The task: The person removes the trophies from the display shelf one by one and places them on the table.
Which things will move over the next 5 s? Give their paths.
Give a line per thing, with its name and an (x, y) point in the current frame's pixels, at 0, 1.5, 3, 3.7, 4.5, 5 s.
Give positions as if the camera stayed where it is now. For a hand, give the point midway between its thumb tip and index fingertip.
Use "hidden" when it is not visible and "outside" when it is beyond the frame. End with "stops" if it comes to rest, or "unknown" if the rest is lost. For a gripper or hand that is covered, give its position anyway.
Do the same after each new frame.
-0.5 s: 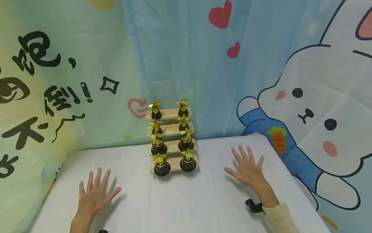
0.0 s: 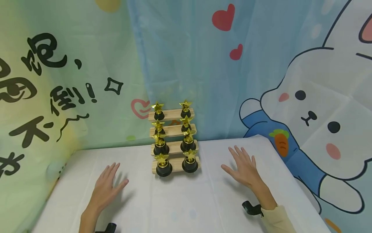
gold star trophy with black base: (190, 161) (190, 161) (190, 163) (179, 172) (165, 184) (162, 191)
left hand: (135, 169) (165, 166) stops
right hand: (231, 155) (199, 153) (197, 158) (186, 166) (172, 174) (168, 180)

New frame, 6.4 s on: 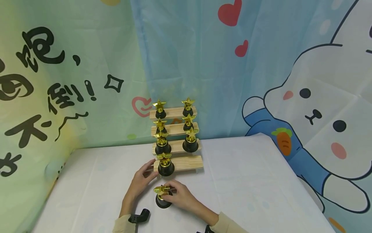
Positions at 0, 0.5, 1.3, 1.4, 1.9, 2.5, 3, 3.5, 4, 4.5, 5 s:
gold star trophy with black base: (166, 164) (166, 164) (166, 165) (166, 165) (167, 167) (178, 174) (183, 187) (186, 191) stops
right hand: (170, 189) (182, 175) (173, 157) (173, 158) (175, 158) (185, 166) (189, 179) (192, 184) stops

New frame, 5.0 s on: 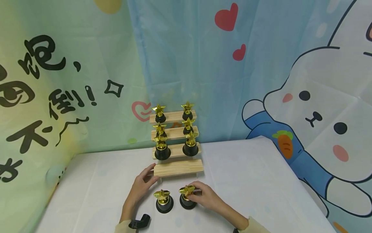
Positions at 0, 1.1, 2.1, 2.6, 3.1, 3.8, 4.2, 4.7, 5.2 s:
gold star trophy with black base: (191, 144) (191, 144) (191, 144) (191, 144) (191, 145) (190, 145) (191, 146) (198, 158) (204, 172)
right hand: (194, 189) (194, 191) (204, 173) (205, 145) (199, 140) (198, 141) (199, 142) (206, 152) (211, 165)

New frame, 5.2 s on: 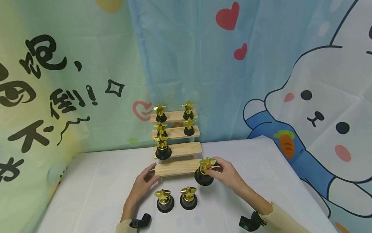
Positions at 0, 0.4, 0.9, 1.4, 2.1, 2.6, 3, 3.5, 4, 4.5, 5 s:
gold star trophy with black base: (205, 172) (207, 179) (210, 187) (210, 190) (210, 194) stops
right hand: (212, 164) (214, 171) (216, 177) (216, 181) (216, 185) (217, 186) (217, 187) (217, 188) (218, 189) (218, 179) (209, 157)

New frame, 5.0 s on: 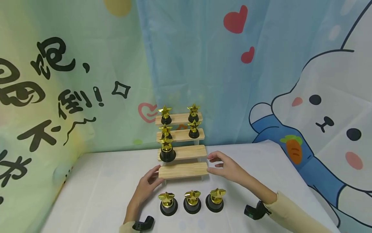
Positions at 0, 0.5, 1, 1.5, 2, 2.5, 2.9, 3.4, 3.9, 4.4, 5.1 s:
gold star trophy with black base: (167, 150) (167, 150) (167, 150) (167, 150) (167, 151) (169, 151) (173, 157) (179, 167) (183, 177) (197, 176) (229, 176)
right hand: (214, 161) (199, 149) (181, 145) (177, 143) (175, 144) (177, 142) (180, 148) (185, 161) (189, 169) (204, 166) (235, 166)

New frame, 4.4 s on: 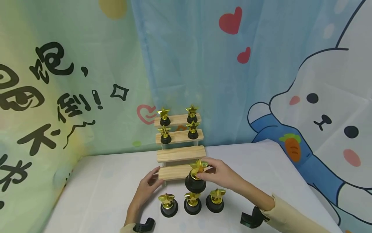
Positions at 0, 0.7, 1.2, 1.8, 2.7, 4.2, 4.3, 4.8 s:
gold star trophy with black base: (196, 177) (228, 176) (238, 179) (240, 188) (238, 195) stops
right hand: (203, 167) (234, 165) (243, 169) (244, 179) (242, 187) (245, 178) (246, 174) (238, 147)

